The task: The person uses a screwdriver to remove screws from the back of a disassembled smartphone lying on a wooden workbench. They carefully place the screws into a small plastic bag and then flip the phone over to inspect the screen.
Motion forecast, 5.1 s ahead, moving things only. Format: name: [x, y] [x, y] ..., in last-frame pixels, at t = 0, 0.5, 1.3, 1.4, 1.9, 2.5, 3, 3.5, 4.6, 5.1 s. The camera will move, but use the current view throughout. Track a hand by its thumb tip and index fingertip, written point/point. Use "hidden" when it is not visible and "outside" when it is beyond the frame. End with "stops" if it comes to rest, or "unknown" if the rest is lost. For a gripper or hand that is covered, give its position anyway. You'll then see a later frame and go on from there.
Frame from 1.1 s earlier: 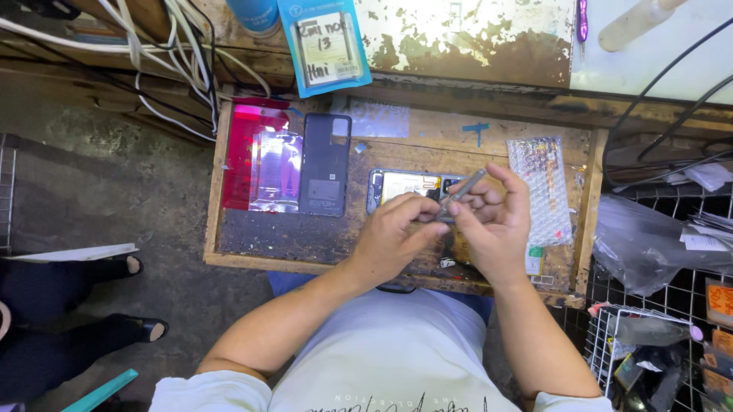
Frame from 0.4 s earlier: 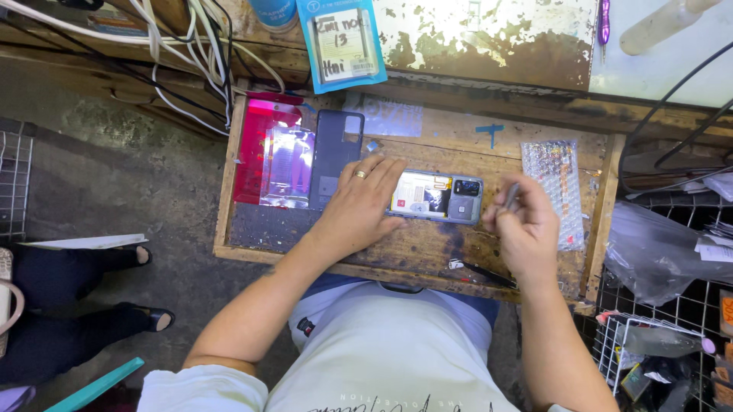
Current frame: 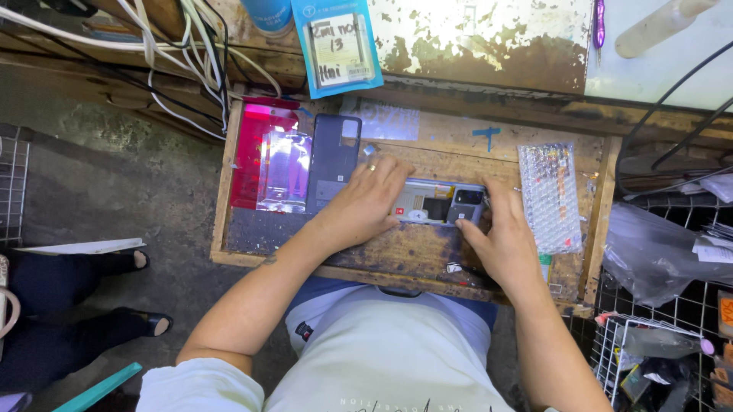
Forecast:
opened smartphone: [428, 201] [442, 221] [445, 221] [445, 214] [436, 203] [432, 201] [432, 201] [432, 201] [422, 191] [422, 203]
left hand: [396, 219]/[410, 168] [406, 224]/[405, 214] [418, 239]/[431, 210] [419, 229]/[434, 196] [405, 210]/[443, 216] [395, 190]/[450, 212] [393, 190]/[448, 212] [392, 195]/[447, 209] [399, 206]/[437, 196] [410, 235]/[417, 180]
right hand: [465, 220]/[486, 177] [481, 232]/[489, 220] [482, 223]/[486, 216] [481, 214]/[486, 208] [503, 189]/[490, 174] [463, 210]/[461, 203] [465, 209]/[462, 207] [469, 213]/[465, 205] [459, 249]/[458, 231] [474, 223]/[476, 203]

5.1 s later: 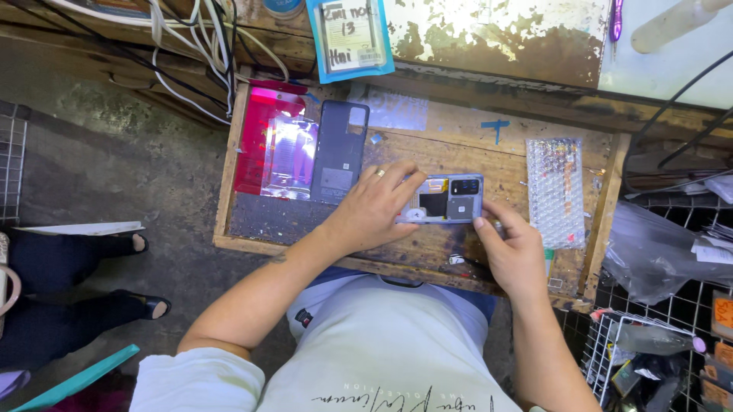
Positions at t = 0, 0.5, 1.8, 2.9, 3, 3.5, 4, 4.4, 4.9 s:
phone back cover: [340, 152] [340, 152] [364, 186] [398, 220] [400, 229] [389, 251] [413, 262] [437, 268] [407, 266]
left hand: [414, 231]/[423, 175] [412, 229]/[427, 169] [304, 197]/[313, 193] [374, 196]/[372, 173] [378, 201]/[379, 179] [387, 218]/[392, 201] [401, 222]/[399, 201] [375, 207]/[378, 201] [378, 227]/[392, 236]
right hand: [478, 220]/[480, 200] [487, 224]/[491, 202] [453, 205]/[454, 182] [437, 213]/[440, 190] [432, 203]/[434, 181] [421, 212]/[427, 205] [427, 234]/[425, 211] [432, 244]/[427, 219] [422, 265]/[413, 245]

